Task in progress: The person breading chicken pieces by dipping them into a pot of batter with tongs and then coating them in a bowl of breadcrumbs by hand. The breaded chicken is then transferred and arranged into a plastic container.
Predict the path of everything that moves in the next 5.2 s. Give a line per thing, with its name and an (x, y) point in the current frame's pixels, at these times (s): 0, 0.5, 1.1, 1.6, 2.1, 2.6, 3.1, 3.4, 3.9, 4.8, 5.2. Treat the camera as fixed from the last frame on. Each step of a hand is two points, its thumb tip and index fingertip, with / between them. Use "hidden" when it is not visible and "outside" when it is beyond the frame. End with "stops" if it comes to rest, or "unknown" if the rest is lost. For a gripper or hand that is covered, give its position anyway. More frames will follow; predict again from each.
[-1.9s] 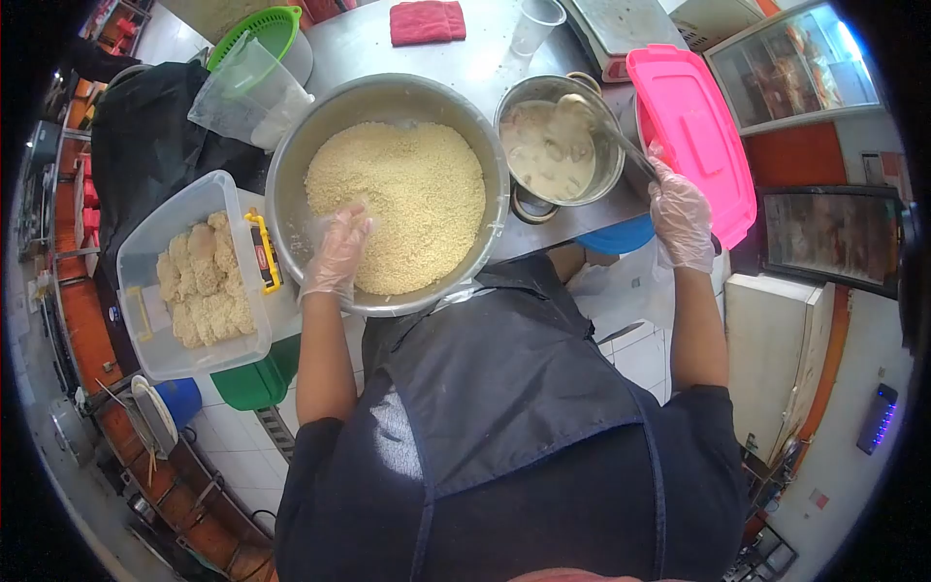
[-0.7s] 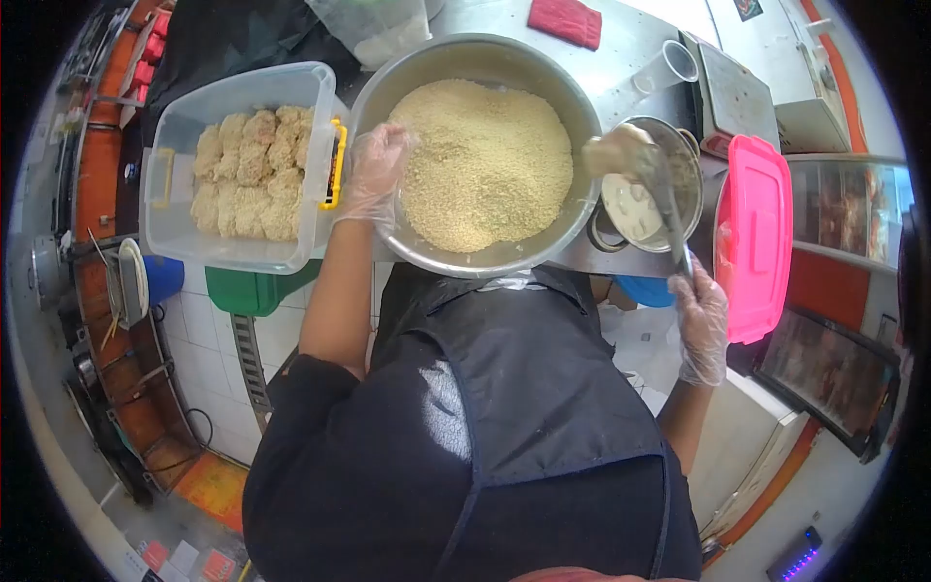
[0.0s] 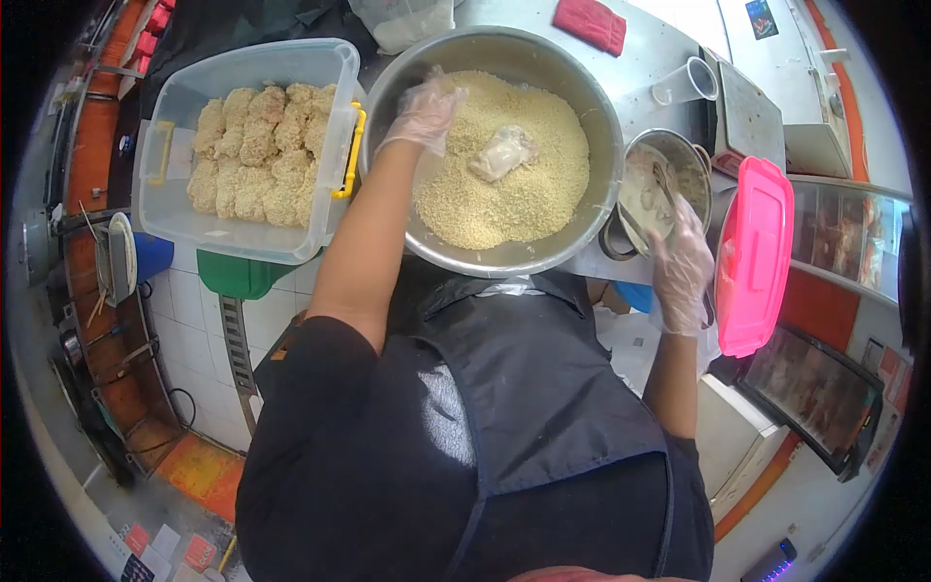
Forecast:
metal tongs: (681, 226) (676, 251) (676, 251) (676, 251) (676, 251) (676, 251) (676, 251) (676, 251) (676, 251) hidden hidden
chicken piece: (502, 153) (502, 153) (484, 162) (476, 158) (465, 152) (446, 162) (449, 153) (451, 148) (454, 140) (462, 103) (220, 132)
left hand: (454, 92)/(434, 83) (478, 92)/(477, 105) (448, 175)/(448, 166) (447, 231)/(440, 224) (440, 232)/(431, 227) (444, 235)/(431, 229) (438, 236)/(423, 231) (414, 266)/(416, 253) (139, 171)/(163, 153) (194, 152)/(198, 147) (175, 153)/(186, 147)
right hand: (659, 228)/(679, 195) (577, 131)/(570, 139) (473, 158)/(479, 169) (505, 113)/(514, 122) (473, 183)/(477, 140) (515, 148)/(522, 143) (442, 160)/(450, 163) (452, 148)/(452, 148) (467, 155)/(477, 139) (494, 101)/(500, 90) (254, 101)/(263, 88)

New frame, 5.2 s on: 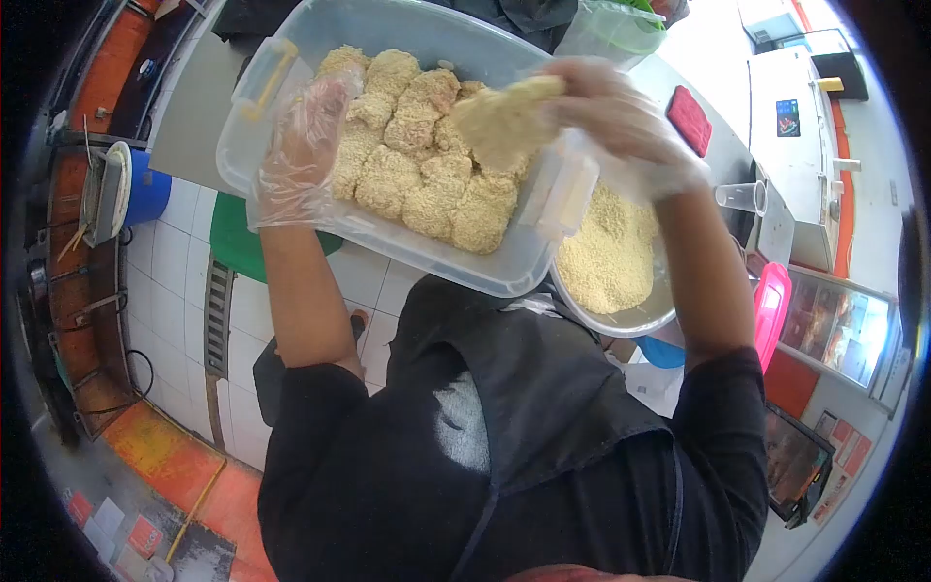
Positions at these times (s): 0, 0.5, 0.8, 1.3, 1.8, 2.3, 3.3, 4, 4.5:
metal tongs: hidden hidden hidden hidden (713, 318) (758, 321) (757, 319) (749, 335) (736, 329)
chicken piece: (506, 119) (453, 120) (451, 123) (477, 140) stops
left hand: (341, 92)/(332, 89) (336, 89)/(337, 84) (335, 88)/(328, 85) (335, 92)/(333, 86) (651, 315)/(655, 287) (602, 190)/(571, 170) (536, 232)/(549, 206) (612, 243)/(599, 228) (647, 293)/(634, 280)
right hand: (550, 111)/(538, 94) (475, 138)/(464, 122) (457, 173)/(455, 139) (626, 154)/(625, 158) (715, 327)/(727, 304) (752, 337)/(760, 328) (756, 342)/(758, 329) (750, 358)/(752, 345) (735, 337)/(737, 322)

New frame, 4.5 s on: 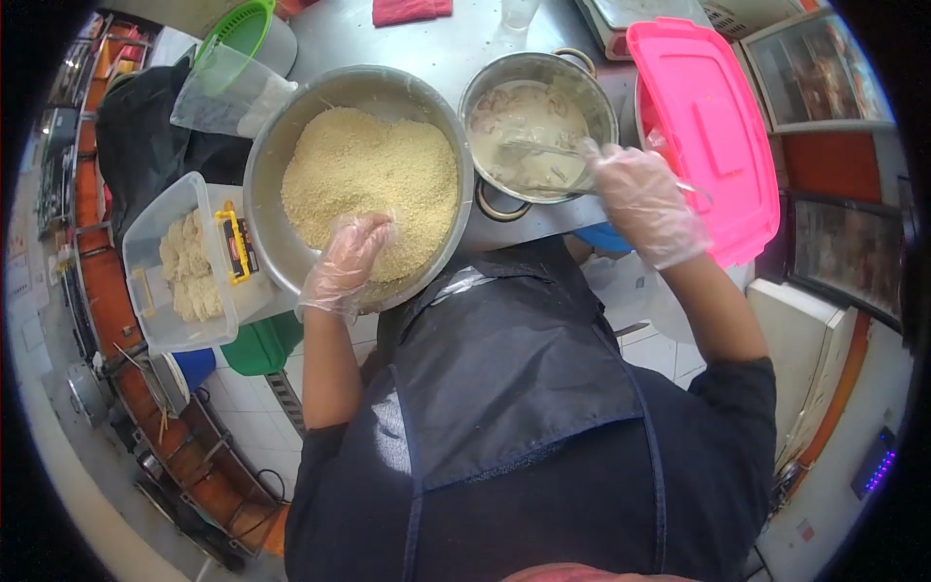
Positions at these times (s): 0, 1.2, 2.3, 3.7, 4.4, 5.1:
metal tongs: (582, 167) (575, 145) (606, 153) (536, 174) stops
chicken piece: hidden (510, 123) (548, 112) (361, 170) (361, 170) (368, 179)
left hand: (386, 234)/(386, 225) (374, 249)/(373, 237) (425, 241)/(419, 224) (320, 180)/(312, 171) (316, 146)/(330, 149) (296, 188)/(323, 173)
right hand: (614, 173)/(599, 150) (628, 176)/(616, 154) (640, 201)/(638, 177) (554, 191)/(568, 155) (390, 108)/(408, 105) (428, 161)/(425, 159)

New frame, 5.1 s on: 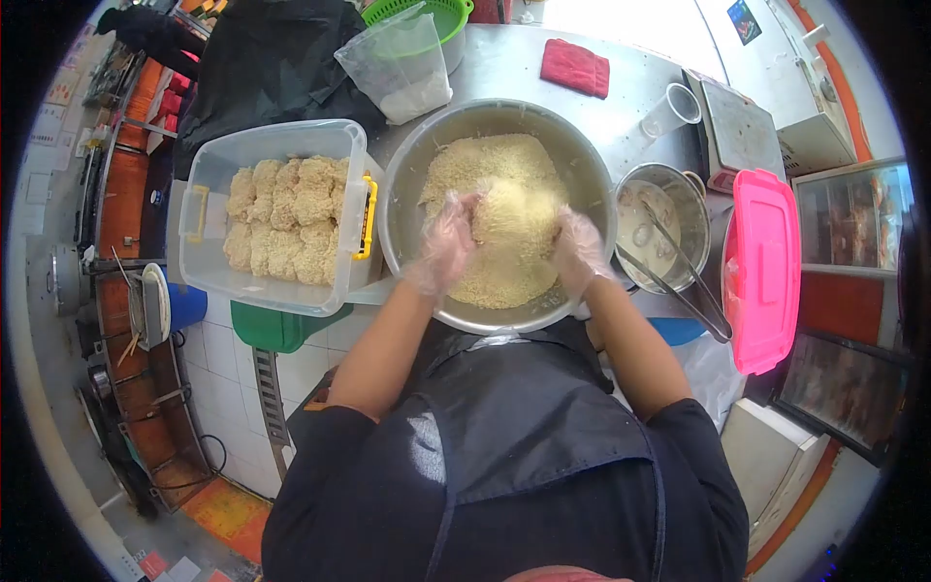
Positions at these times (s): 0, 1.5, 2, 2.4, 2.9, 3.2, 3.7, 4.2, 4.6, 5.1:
chicken piece: (509, 215) (499, 185) (489, 218) (486, 216) hidden hidden hidden (500, 187) (489, 203) (501, 184)
left hand: (457, 194)/(475, 192) (436, 247)/(447, 243) (443, 179)/(437, 197) (442, 230)/(454, 226) (455, 289)/(440, 288) (453, 289)/(440, 288) (449, 282)/(438, 283) (443, 264)/(429, 267) (444, 249)/(436, 249) (446, 264)/(442, 259)
right hand: (558, 220)/(551, 217) (501, 207)/(505, 174) (541, 196)/(546, 199) (488, 214)/(490, 217) (465, 253)/(466, 255) (462, 223)/(465, 225) (475, 186)/(475, 194) (495, 207)/(496, 184) (490, 209)/(490, 183) (503, 178)/(504, 160)

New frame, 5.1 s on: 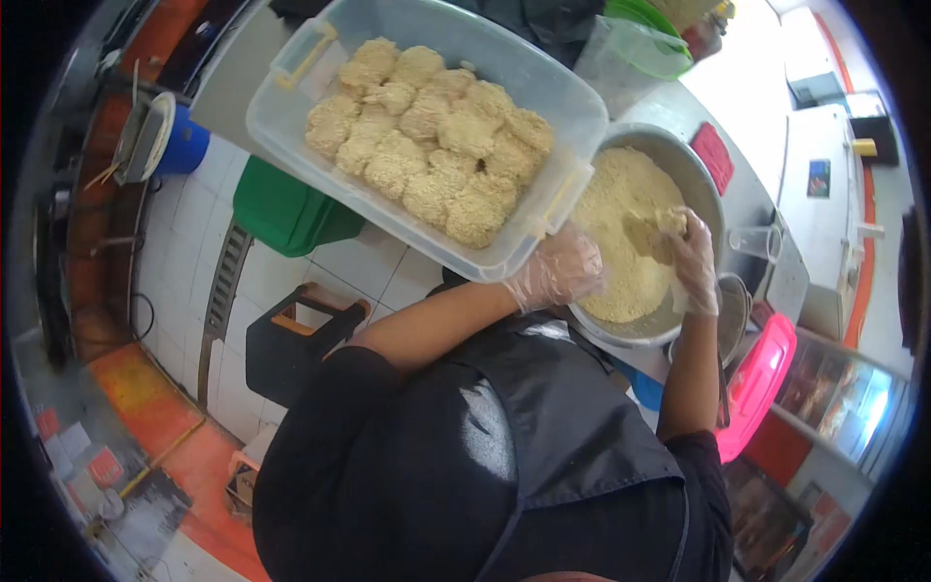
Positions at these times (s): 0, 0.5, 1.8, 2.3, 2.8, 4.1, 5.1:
chicken piece: (653, 233) (635, 235) (685, 201) (507, 41) (519, 144) (528, 148) (515, 165)
left hand: (597, 281)/(592, 272) (598, 309)/(589, 300) (251, 67)/(278, 44) (262, 60)/(296, 44) (251, 71)/(291, 45) (236, 75)/(287, 44) (237, 75)/(288, 45)
right hand: (661, 230)/(664, 214) (656, 249)/(665, 244) (715, 208)/(712, 194) outside (523, 110)/(522, 99) (533, 112)/(535, 104) (498, 159)/(508, 158)

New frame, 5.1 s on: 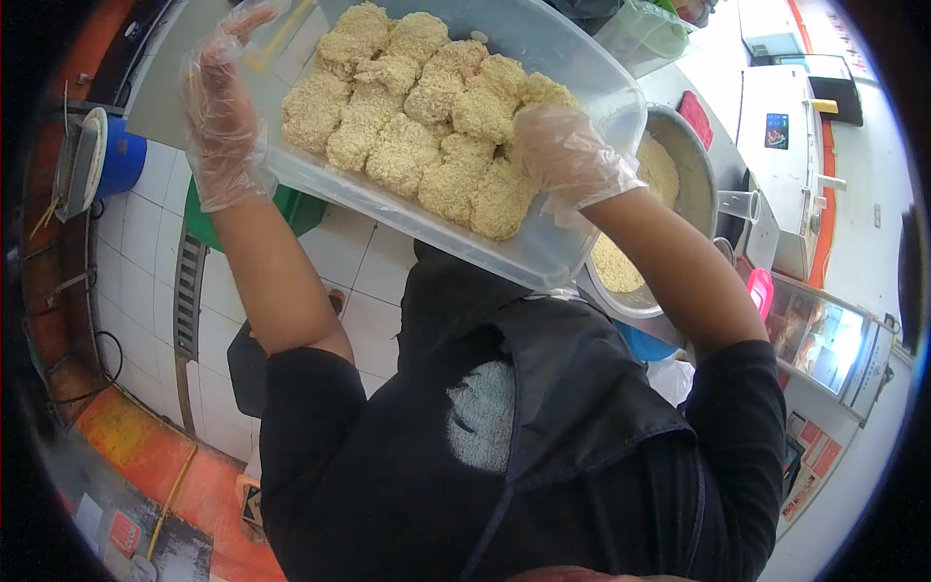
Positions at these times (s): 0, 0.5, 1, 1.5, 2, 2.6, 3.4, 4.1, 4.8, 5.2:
metal tongs: (711, 328) (711, 328) (711, 328) (711, 328) (711, 328) (711, 328) (711, 328) (711, 328) (710, 315) (693, 304)
left hand: (204, 54)/(266, 9) (209, 54)/(269, 10) (216, 52)/(271, 11) (293, 27)/(296, 22) (561, 160)/(572, 118) (525, 148)/(534, 101) (469, 55)/(435, 9) (365, 41)/(357, 19) (436, 50)/(438, 25) (511, 85)/(499, 67)
right hand: (527, 145)/(534, 143) (531, 118)/(525, 113) (529, 181)/(534, 169) (574, 144)/(559, 122) (714, 210)/(695, 213) (720, 281)/(718, 271) (711, 300)/(710, 291) (708, 304)/(707, 296) (717, 325)/(734, 308) (713, 323)/(715, 306)

